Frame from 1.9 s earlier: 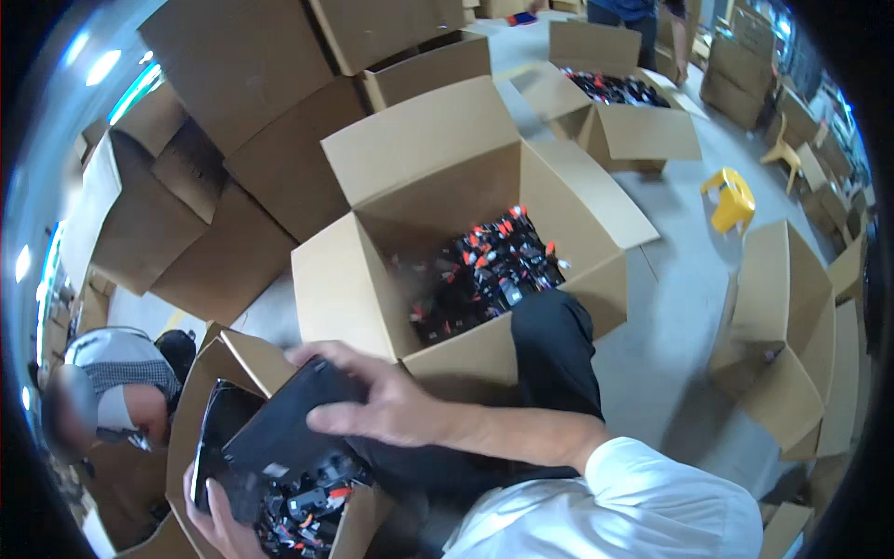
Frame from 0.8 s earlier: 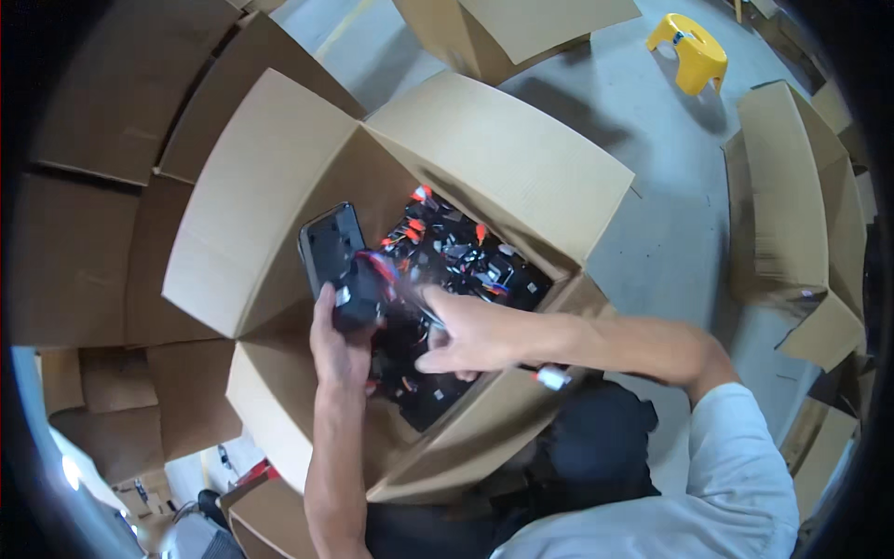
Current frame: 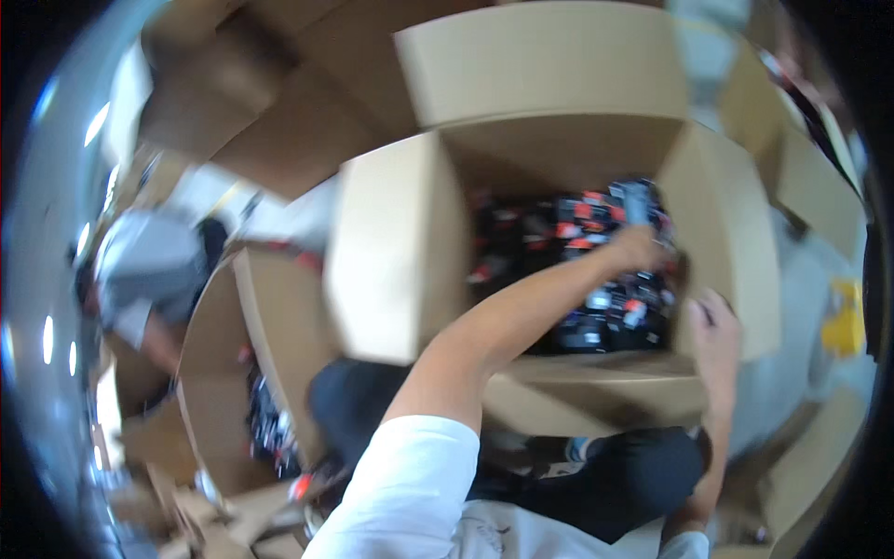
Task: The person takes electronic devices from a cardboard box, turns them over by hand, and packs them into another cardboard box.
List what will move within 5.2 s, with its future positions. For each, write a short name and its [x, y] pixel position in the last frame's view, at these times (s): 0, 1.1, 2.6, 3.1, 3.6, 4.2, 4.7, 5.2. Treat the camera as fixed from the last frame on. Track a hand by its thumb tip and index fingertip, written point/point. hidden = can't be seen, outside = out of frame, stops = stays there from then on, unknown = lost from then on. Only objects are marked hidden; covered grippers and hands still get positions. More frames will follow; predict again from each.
black electronic device with wires: hidden [191, 442] [622, 327] [591, 176] [594, 190] [587, 174] [609, 182] [595, 173]
left hand: [663, 261]/[651, 247] [171, 430]/[178, 406] [611, 469]/[582, 163] [592, 169]/[582, 172] [601, 184]/[562, 178] [598, 180]/[576, 174] [621, 189]/[598, 177] [594, 186]/[580, 168]
right hand: [700, 307]/[705, 301] [181, 445]/[178, 399] [720, 324]/[680, 56] [694, 246]/[711, 216] [667, 280]/[677, 247] [622, 220]/[622, 197] [638, 237]/[645, 188] [611, 213]/[615, 164]

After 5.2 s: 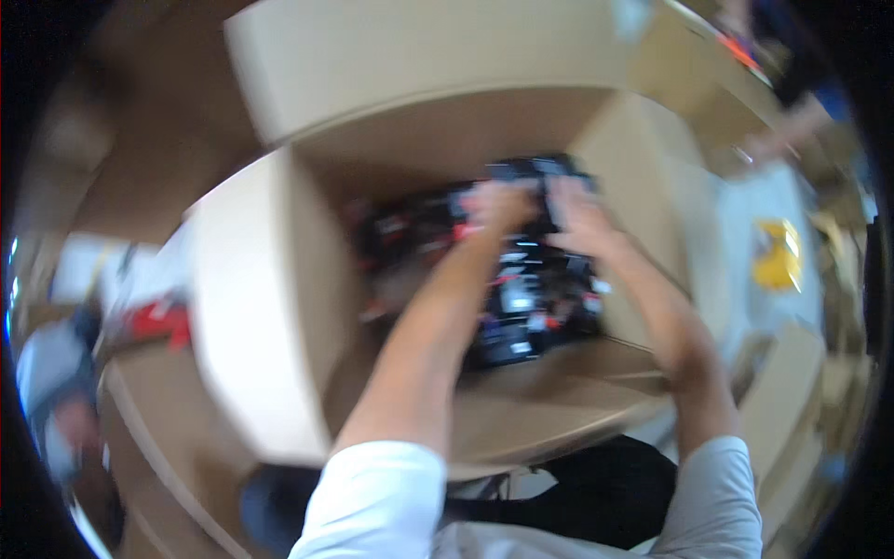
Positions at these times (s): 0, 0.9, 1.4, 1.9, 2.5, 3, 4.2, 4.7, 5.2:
black electronic device with wires: hidden [261, 535] [260, 537] outside hidden hidden [493, 189] hidden hidden
left hand: [514, 193]/[495, 172] [267, 555]/[238, 511] [258, 547]/[248, 534] outside outside unknown
right hand: [539, 224]/[541, 165] outside/[269, 517] outside outside/[200, 548] unknown

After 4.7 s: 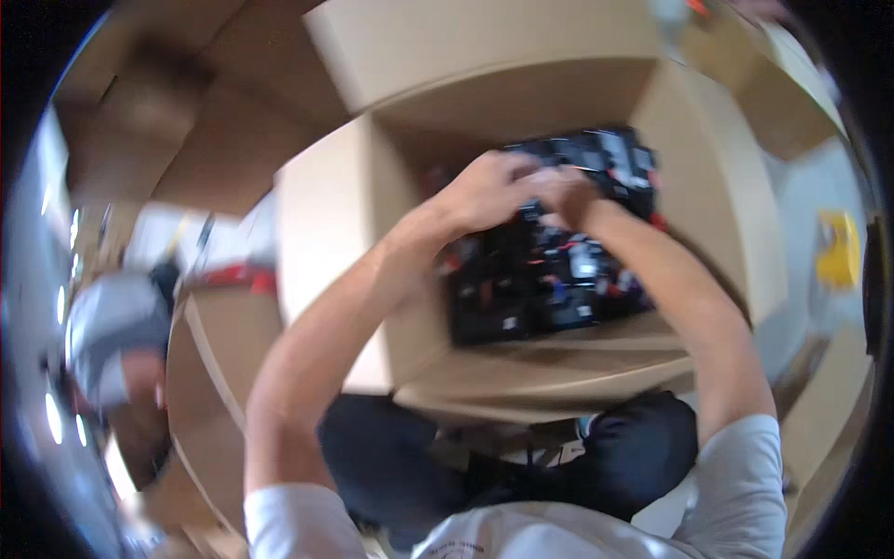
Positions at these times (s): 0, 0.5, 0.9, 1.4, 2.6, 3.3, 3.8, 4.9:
black electronic device with wires: hidden [264, 479] [280, 485] [188, 514] outside [437, 162] [459, 175] hidden
left hand: [536, 186]/[521, 184] [275, 496]/[256, 479] [282, 499]/[273, 491] [227, 483]/[232, 473] outside/[145, 545] [412, 149]/[408, 155] [452, 179]/[452, 179] [258, 462]/[250, 455]
right hand: [545, 215]/[543, 193] [544, 289]/[534, 250] [311, 468]/[291, 428] [187, 528]/[188, 499] unknown

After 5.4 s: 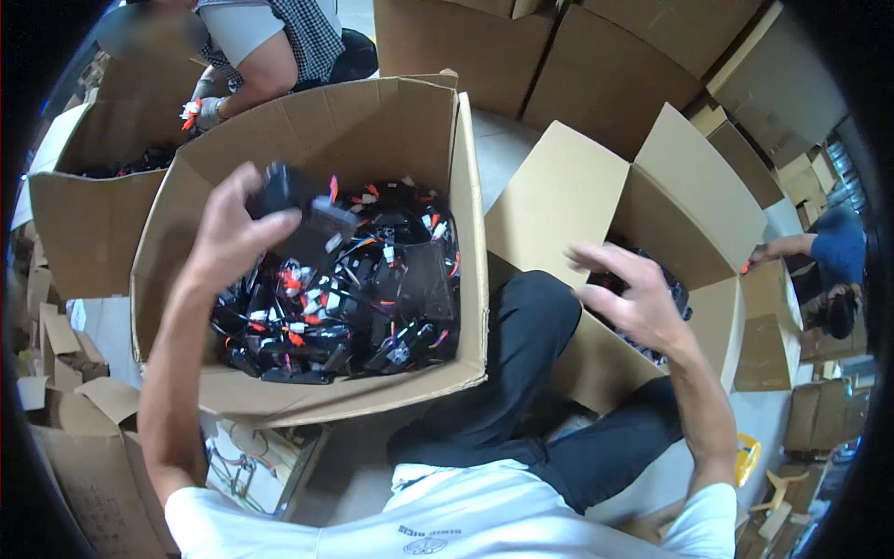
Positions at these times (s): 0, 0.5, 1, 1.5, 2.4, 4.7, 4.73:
black electronic device with wires: [296, 212] [582, 266] [573, 283] [727, 328] [668, 242] hidden hidden
black electronic device with wires: [426, 279] [426, 270] [473, 240] [749, 354] hidden hidden hidden
left hand: [295, 233]/[281, 213] [420, 284]/[422, 246] [455, 201]/[463, 191] [722, 389]/[689, 309] [677, 242]/[671, 230] [379, 247]/[360, 238] [386, 256]/[362, 240]
right hand: [576, 301]/[579, 246] [606, 266]/[595, 244] [619, 300]/[596, 223] [746, 367]/[735, 279] [668, 300]/[667, 298] [686, 353]/[684, 347] [686, 353]/[684, 346]

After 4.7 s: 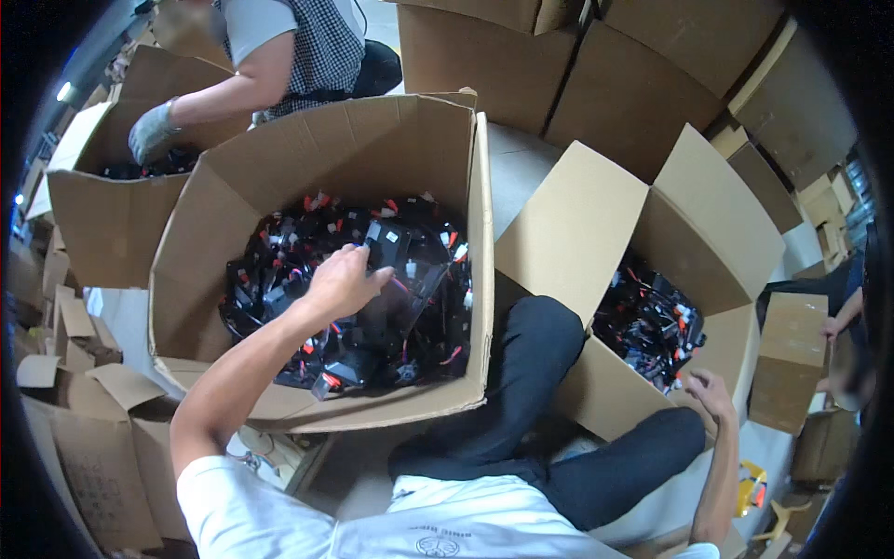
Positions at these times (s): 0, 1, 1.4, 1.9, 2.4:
black electronic device with wires: [387, 252] [673, 235] [623, 323] [668, 449] [788, 297]
black electronic device with wires: hidden [387, 264] [409, 348] [681, 407] hidden
left hand: [389, 273]/[368, 256] [408, 302]/[404, 273] [384, 334]/[383, 288] [620, 418]/[601, 332] [712, 265]/[708, 260]
right hand: [693, 381]/[692, 373] [650, 300]/[657, 271] [639, 364]/[651, 327] [679, 499]/[741, 416] [797, 336]/[788, 306]

